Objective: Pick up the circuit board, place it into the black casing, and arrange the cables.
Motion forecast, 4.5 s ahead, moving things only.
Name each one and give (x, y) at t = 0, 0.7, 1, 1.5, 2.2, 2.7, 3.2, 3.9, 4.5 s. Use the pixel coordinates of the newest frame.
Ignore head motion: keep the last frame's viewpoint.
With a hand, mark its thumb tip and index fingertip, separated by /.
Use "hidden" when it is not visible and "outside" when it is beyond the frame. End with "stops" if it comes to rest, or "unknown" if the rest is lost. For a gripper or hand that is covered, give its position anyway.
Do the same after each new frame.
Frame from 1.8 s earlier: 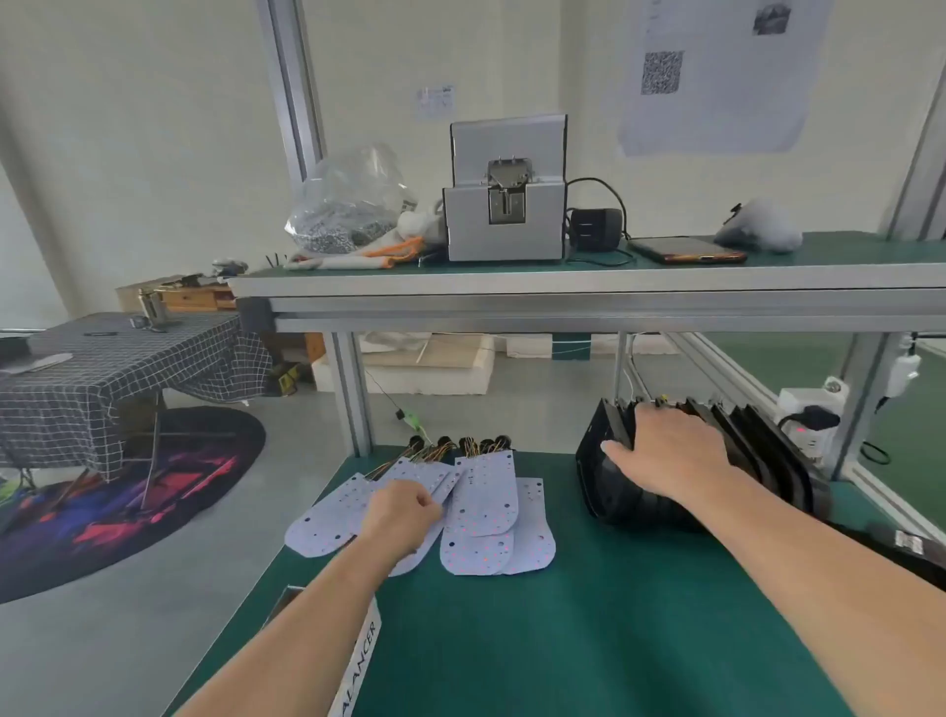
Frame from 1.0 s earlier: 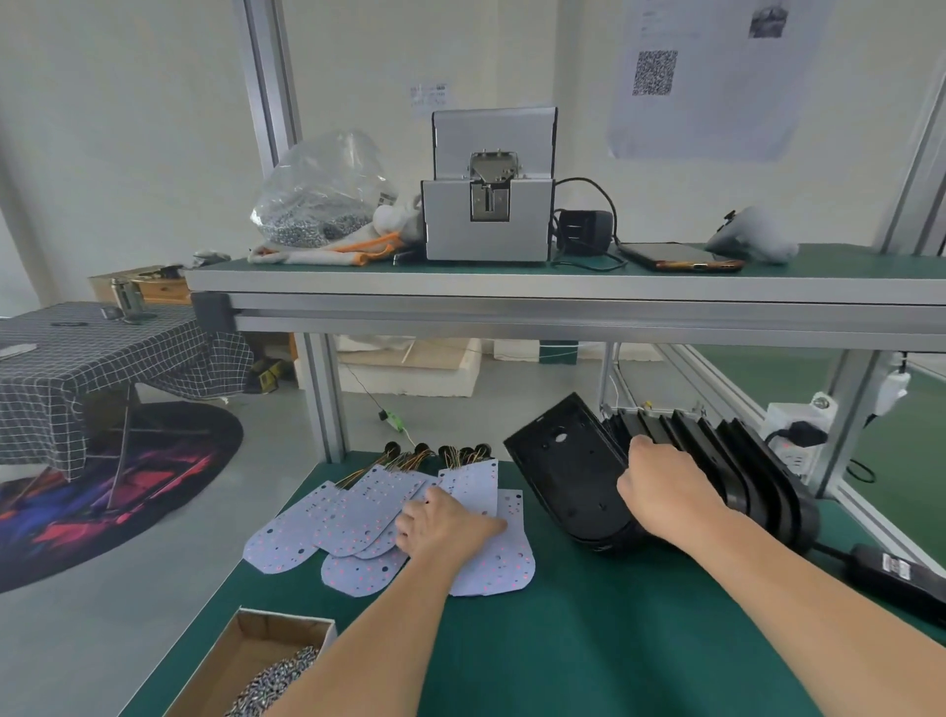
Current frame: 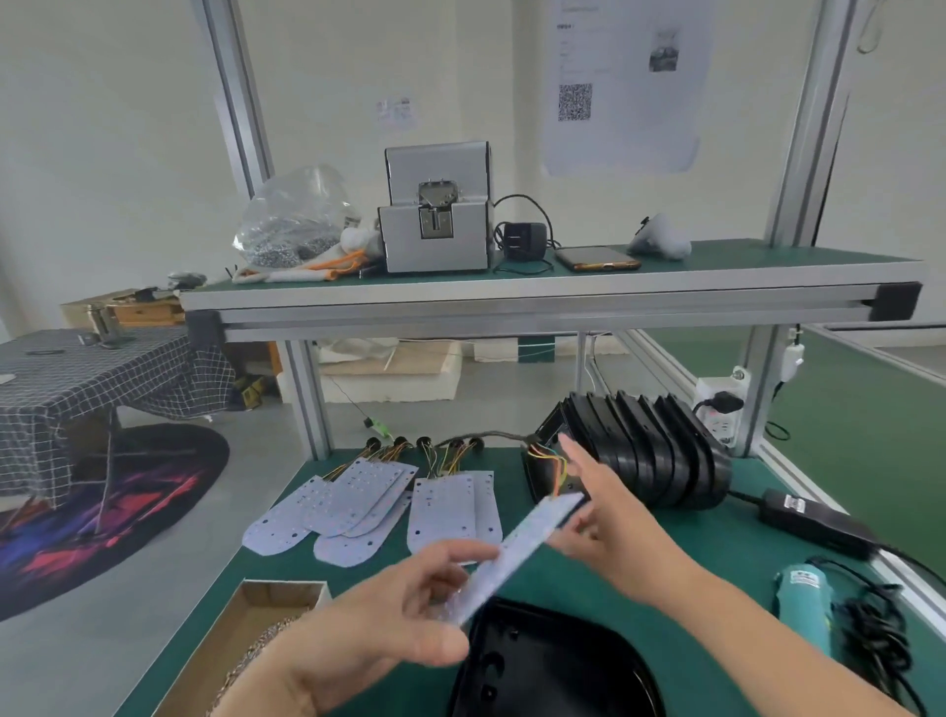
black plastic casing: (554, 668) (554, 668) (554, 668) (554, 668) (554, 668) (578, 660) (605, 610) (617, 583) outside
white circuit board with cable: (510, 556) (561, 696) (571, 662) (578, 383) outside outside outside outside (546, 640)
left hand: (460, 664)/(499, 558) (569, 629)/(548, 605) (563, 592)/(578, 559) (479, 366)/(515, 324) (440, 706)/(457, 712) (493, 703)/(520, 679) (495, 662)/(514, 626) (475, 677)/(502, 629) (452, 623)/(515, 603)
right hand: (548, 535)/(552, 437) (564, 516)/(552, 509) (573, 518)/(576, 515) (548, 584)/(554, 595) (587, 509)/(598, 545) (618, 494)/(629, 528) (758, 439)/(743, 462) (689, 503)/(684, 530) (647, 503)/(563, 574)

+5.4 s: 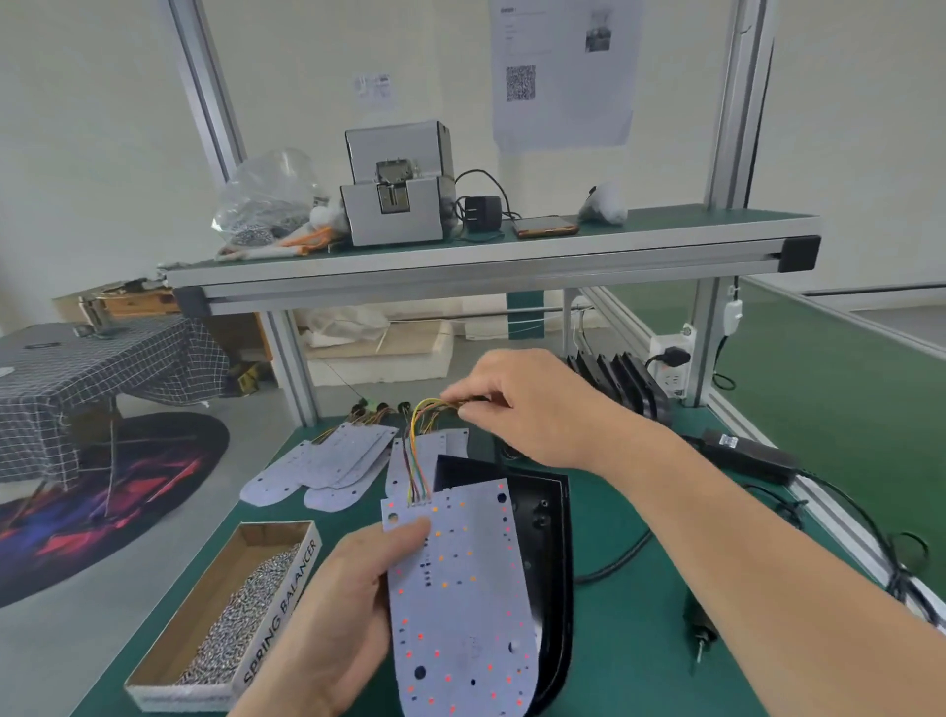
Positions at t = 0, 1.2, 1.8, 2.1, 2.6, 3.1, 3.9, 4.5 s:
black plastic casing: (541, 569) (501, 516) (496, 576) (483, 562) (497, 585) (463, 603) (449, 586) (450, 589)
white circuit board with cable: (461, 599) (459, 615) (446, 583) (457, 603) (454, 614) (456, 616) (475, 578) (474, 586)
left hand: (425, 525)/(462, 519) (469, 526)/(464, 574) (457, 502)/(429, 556) (463, 525)/(427, 569) (449, 516)/(453, 548) (455, 495)/(426, 552) (454, 501)/(445, 483) (462, 506)/(452, 479)
right hand: (455, 401)/(435, 389) (500, 466)/(511, 460) (501, 494)/(493, 495) (508, 484)/(504, 489) (526, 429)/(507, 502) (470, 550)/(491, 509) (483, 469)/(494, 421) (516, 499)/(516, 485)

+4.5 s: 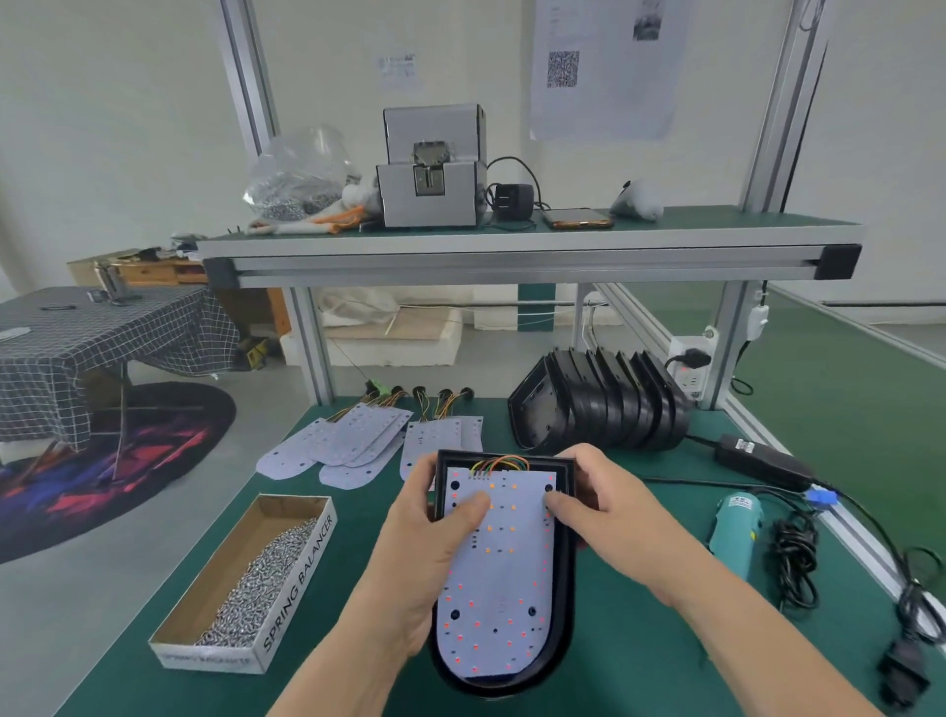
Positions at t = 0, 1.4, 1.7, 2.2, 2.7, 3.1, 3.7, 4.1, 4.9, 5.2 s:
black plastic casing: (504, 571) (481, 548) (471, 567) (437, 543) (460, 546) (459, 540) (464, 581) (500, 593) (523, 573) (505, 562)
white circuit board with cable: (498, 571) (476, 548) (480, 575) hidden hidden hidden hidden hidden (524, 570) (507, 562)
left hand: (489, 493)/(481, 465) (467, 500)/(462, 469) (458, 528)/(447, 499) (399, 535)/(397, 501) (404, 554)/(412, 511) (393, 458)/(416, 385) (491, 445)/(497, 485) (486, 504)/(472, 527) (519, 524)/(504, 484) (510, 520)/(490, 476)
right hand: (541, 489)/(542, 475) (515, 491)/(513, 498) (517, 539)/(479, 502) (505, 458)/(534, 476) (465, 429)/(475, 442) (467, 434)/(488, 454) (488, 437)/(503, 463) (508, 418)/(525, 449) (590, 397)/(577, 413) (556, 438)/(536, 418)

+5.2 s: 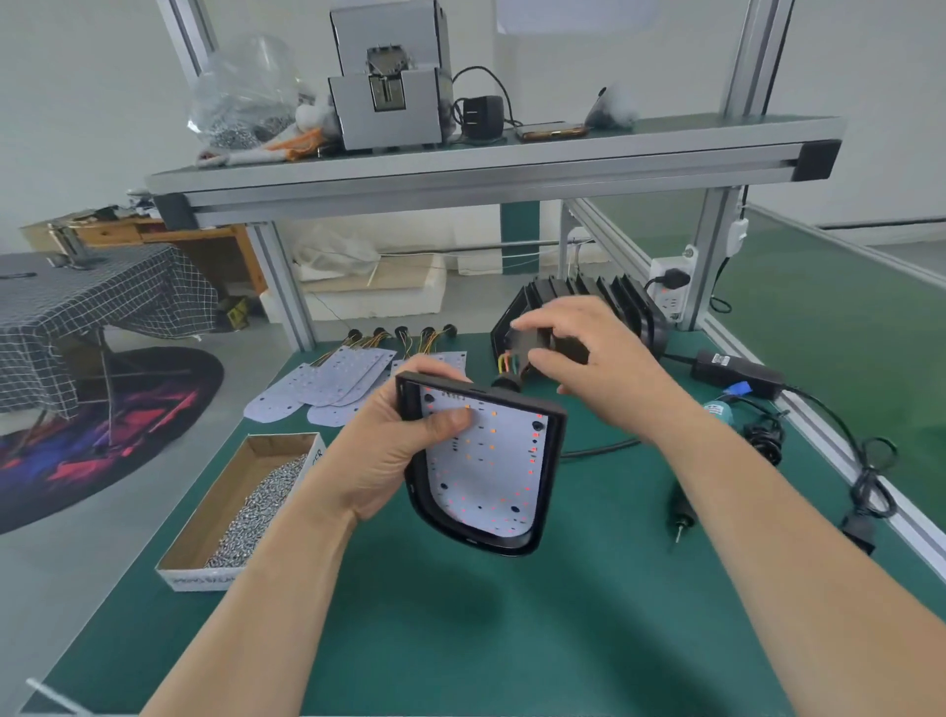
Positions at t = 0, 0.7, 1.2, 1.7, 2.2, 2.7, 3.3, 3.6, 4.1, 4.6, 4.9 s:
black plastic casing: (482, 461) (477, 451) (478, 469) (482, 479) (468, 474) (459, 491) (458, 497) (470, 495) (484, 457) (490, 466) (496, 478)
white circuit board with cable: (483, 461) (476, 454) (480, 468) (470, 469) (447, 466) hidden hidden hidden (487, 453) (489, 464) (496, 477)
left hand: (484, 422)/(465, 386) (467, 413)/(462, 381) (465, 423)/(456, 392) (455, 412)/(455, 396) (448, 417)/(469, 393) (458, 449)/(467, 426) (466, 457)/(467, 429) (470, 427)/(477, 408) (480, 408)/(464, 380) (480, 424)/(468, 407) (487, 430)/(475, 411)
right hand: (531, 351)/(511, 333) (513, 388)/(492, 399) (508, 394)/(488, 398) (499, 403)/(478, 375) (481, 396)/(470, 362) (471, 397)/(457, 373) (473, 408)/(466, 385) (485, 412)/(474, 383) (526, 381)/(494, 370) (500, 418)/(484, 387) (504, 417)/(488, 396)

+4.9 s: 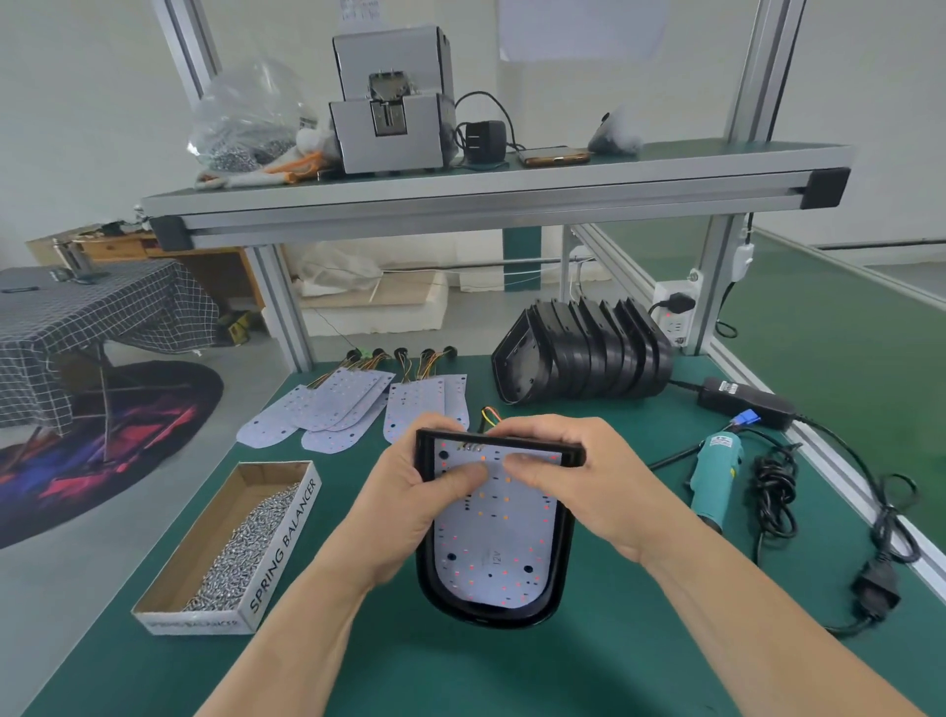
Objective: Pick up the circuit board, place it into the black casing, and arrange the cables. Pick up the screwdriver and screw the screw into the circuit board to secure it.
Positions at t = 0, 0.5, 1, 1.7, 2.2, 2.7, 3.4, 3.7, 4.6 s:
black plastic casing: (495, 526) (499, 533) (509, 557) (500, 564) (500, 565) (496, 569) (508, 570) stops
white circuit board with cable: (495, 526) (492, 543) (492, 573) (491, 576) (498, 574) (501, 580) (518, 581) stops
teal electric screwdriver: (715, 480) (715, 480) (715, 480) (715, 480) (715, 480) (715, 480) (704, 487) (711, 468) (684, 403)
left hand: (486, 470)/(474, 448) (485, 466)/(473, 448) (297, 470)/(318, 473) (242, 511)/(249, 520) (252, 507)/(248, 524) (500, 494)/(505, 497) (521, 505)/(527, 499) (533, 507)/(544, 500) (545, 514)/(553, 500)
right hand: (504, 455)/(487, 433) (521, 499)/(531, 502) (530, 536)/(534, 532) (525, 539)/(530, 538) (523, 537)/(545, 547) (520, 538)/(541, 537) (679, 481)/(693, 488) (701, 406)/(660, 417) (636, 366)/(659, 380)

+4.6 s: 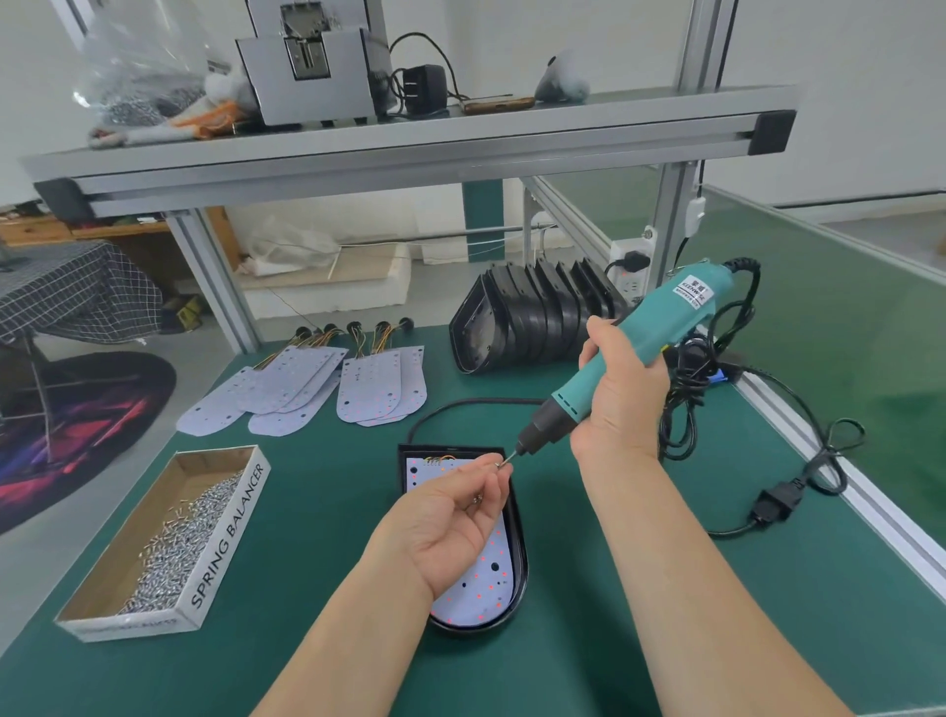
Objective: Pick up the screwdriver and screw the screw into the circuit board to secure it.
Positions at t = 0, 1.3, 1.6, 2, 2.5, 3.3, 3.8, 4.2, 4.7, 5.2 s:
white circuit board with cable: (476, 559) (476, 559) (459, 541) (458, 541) (459, 541) (457, 542) (463, 571) stops
teal electric screwdriver: (628, 355) (603, 339) (560, 357) (556, 360) (546, 360) (567, 369) (621, 384) (679, 373) (675, 391) (674, 380)
small silver screw: (501, 464) (499, 467) (495, 487) (490, 485) (490, 484) hidden hidden hidden hidden hidden
left hand: (500, 481)/(508, 466) (405, 440)/(376, 475) (456, 503)/(435, 519) (447, 497)/(428, 512) (447, 495)/(427, 513) (448, 495)/(423, 513) (377, 502)/(394, 474) (455, 481)/(473, 503) (486, 511)/(501, 512) (478, 508)/(496, 487)
right hand: (586, 323)/(609, 336) (563, 305)/(579, 327) (515, 340)/(534, 362) (512, 346)/(530, 367) (501, 347)/(521, 372) (521, 348)/(536, 367) (593, 338)/(604, 362) (641, 323)/(654, 353) (638, 340)/(652, 371) (638, 333)/(650, 364)

